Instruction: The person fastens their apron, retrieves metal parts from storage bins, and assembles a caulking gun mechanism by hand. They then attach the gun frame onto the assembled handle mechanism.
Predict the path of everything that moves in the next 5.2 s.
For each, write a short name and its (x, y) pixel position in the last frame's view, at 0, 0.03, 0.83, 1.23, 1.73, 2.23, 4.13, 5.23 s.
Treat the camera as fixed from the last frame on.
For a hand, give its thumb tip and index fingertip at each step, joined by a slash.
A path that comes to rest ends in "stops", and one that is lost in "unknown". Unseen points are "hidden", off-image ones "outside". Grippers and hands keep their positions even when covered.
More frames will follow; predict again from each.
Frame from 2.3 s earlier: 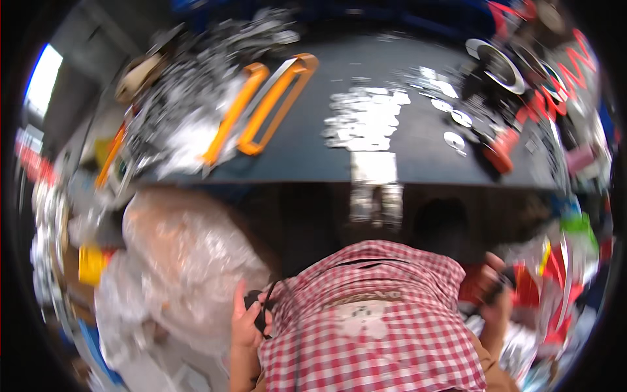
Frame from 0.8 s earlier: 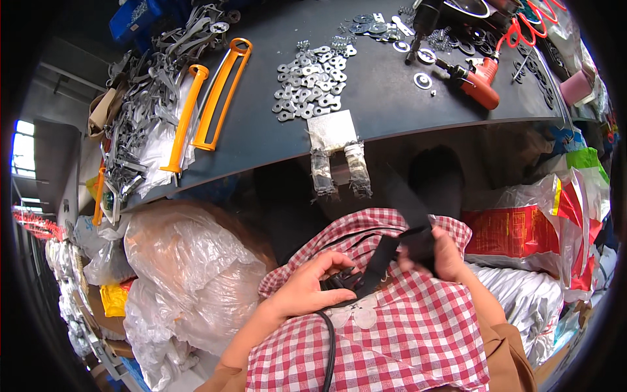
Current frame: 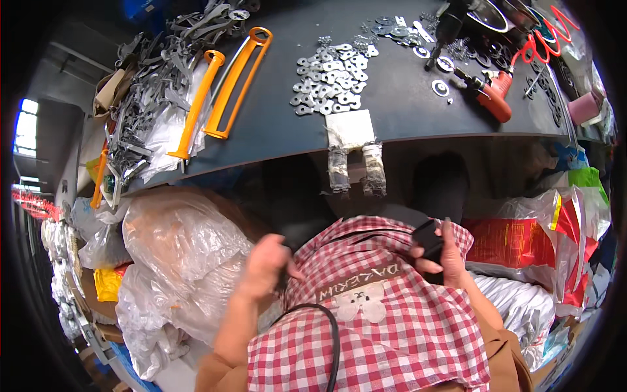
left hand: (289, 248)/(294, 254) (254, 252)/(263, 258) (362, 246)/(364, 259) (366, 261)/(374, 260) (367, 257)/(380, 246) (351, 240)/(368, 242) unknown
right hand: (448, 215)/(419, 232) (451, 214)/(423, 231) (393, 281)/(406, 269) (387, 287)/(398, 277) (377, 277)/(374, 255) (392, 253)/(385, 243) (421, 272)/(404, 265) (367, 203)/(360, 196)

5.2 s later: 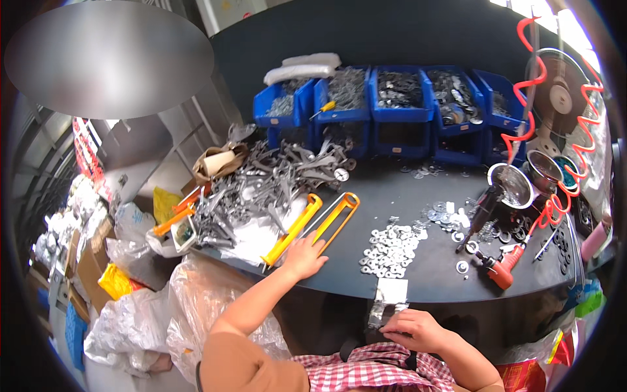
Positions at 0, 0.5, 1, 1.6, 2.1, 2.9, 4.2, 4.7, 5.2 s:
silver caulking gun handle: hidden hidden hidden (377, 285) (373, 251) (387, 246) (396, 268) (398, 262) (399, 263)
orange caulking gun frame: (330, 225) (355, 190) stops
handful of flat metal plates: hidden hidden hidden hidden hidden (414, 98) (411, 88) (416, 82) (415, 83)
left hand: (327, 257)/(322, 240) (285, 216)/(275, 204) (269, 201)/(260, 188) (372, 302)/(368, 272) (364, 239)/(374, 247) (379, 234)/(389, 241) (389, 261)/(387, 264) (393, 257)/(390, 261) (394, 257)/(394, 261)
right hand: (389, 335)/(386, 329) (371, 323)/(368, 318) (369, 316)/(368, 310) (370, 318)/(377, 304) (407, 268)/(405, 257) (404, 94)/(419, 75) (414, 97)/(414, 80) (418, 92)/(417, 77) (420, 89)/(415, 77)

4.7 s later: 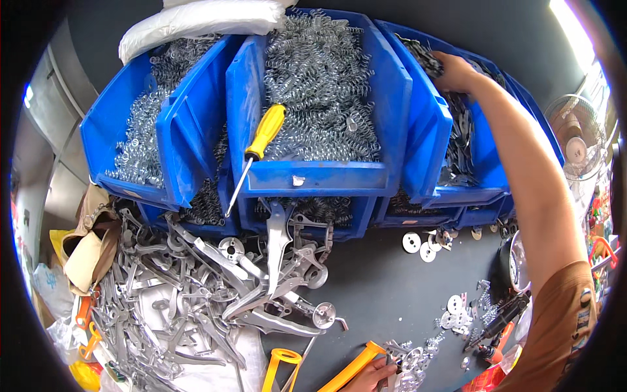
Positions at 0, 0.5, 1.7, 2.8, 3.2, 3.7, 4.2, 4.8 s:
handful of flat metal plates: (428, 64) (427, 65) (440, 302) stops
handful of flat metal plates: hidden hidden hidden (430, 90) (430, 84) (445, 112) (448, 125) (441, 145)
right hand: (435, 86)/(430, 54) (440, 82)/(432, 56) (486, 234)/(471, 209) (402, 60)/(412, 50) (397, 50)/(401, 51) (414, 85)/(419, 69) (429, 94)/(431, 90) (423, 126)/(422, 122)

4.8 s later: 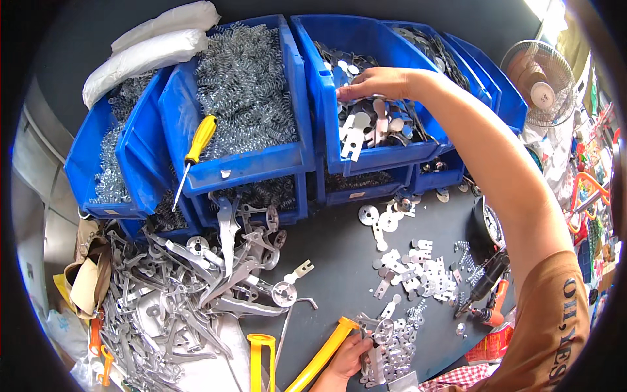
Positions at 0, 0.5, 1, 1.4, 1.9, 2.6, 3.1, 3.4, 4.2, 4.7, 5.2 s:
silver caulking gun handle: (373, 348) (374, 347) (372, 350) (373, 347) (352, 354) (359, 380) (350, 378) outside outside outside outside
handful of flat metal plates: (374, 116) (386, 123) (345, 276) (368, 277) stops
small coil spring: hidden hidden hidden hidden hidden (408, 312) (415, 344) (421, 349) outside outside outside
left hand: (367, 337)/(374, 332) (366, 336)/(374, 333) (365, 338)/(375, 331) (355, 334)/(370, 324) (335, 357)/(349, 338) (358, 387)/(351, 363) (355, 391)/(342, 375) outside outside outside outside
right hand: (333, 101)/(349, 99) (356, 104)/(359, 114) (391, 236)/(389, 206) (387, 192)/(382, 174) (441, 336)/(437, 326) (411, 316)/(412, 310) (413, 330)/(415, 324) (416, 354)/(420, 343) outside (434, 391)/outside outside/(423, 391)

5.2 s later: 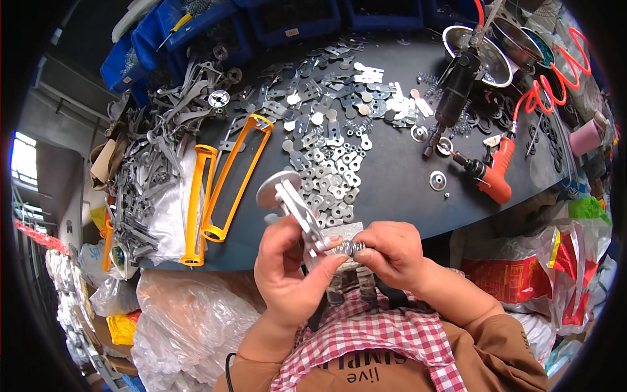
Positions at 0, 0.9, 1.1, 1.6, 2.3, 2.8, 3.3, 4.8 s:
silver caulking gun handle: (299, 216) (307, 192) (303, 185) (319, 186) (308, 194) (296, 185) (305, 216) (323, 279)
small coil spring: (349, 249) (342, 220) (342, 217) (342, 206) (343, 208) (394, 161) (403, 174) (403, 174)
left hand: (337, 258)/(300, 227) (331, 224)/(311, 196) (329, 216)/(305, 183) (341, 215)/(328, 200) (334, 214)/(311, 202) (329, 213)/(292, 178) (341, 259)/(299, 205) (317, 303)/(320, 283)
right hand: (354, 252)/(355, 243) (354, 223)/(354, 222) (351, 223)/(350, 212) (347, 200)/(341, 215) (345, 202)/(338, 218) (400, 165)/(403, 163) (360, 267)/(357, 241) (407, 211)/(407, 206)

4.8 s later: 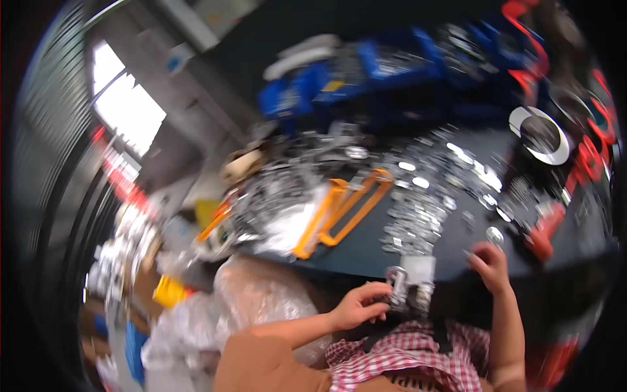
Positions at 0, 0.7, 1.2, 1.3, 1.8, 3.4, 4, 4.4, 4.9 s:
silver caulking gun handle: (397, 289) (426, 260) (413, 265) (413, 265) (399, 270) (399, 305) (384, 270) (380, 275) (377, 283)
small coil spring: hidden (433, 283) (426, 293) (428, 294) (399, 292) (396, 322) (380, 285) (376, 284) (372, 287)
left hand: (384, 308)/(393, 292) (422, 287)/(425, 268) (421, 292)/(417, 274) (421, 292)/(417, 273) (392, 299)/(393, 278) (386, 332)/(393, 315) (375, 288)/(383, 277) (371, 283)/(381, 274) (369, 283)/(380, 279)
right hand: (472, 258)/(473, 255) (426, 295)/(439, 283) (419, 302)/(434, 290) (419, 303)/(433, 291) (449, 301)/(452, 286) unknown

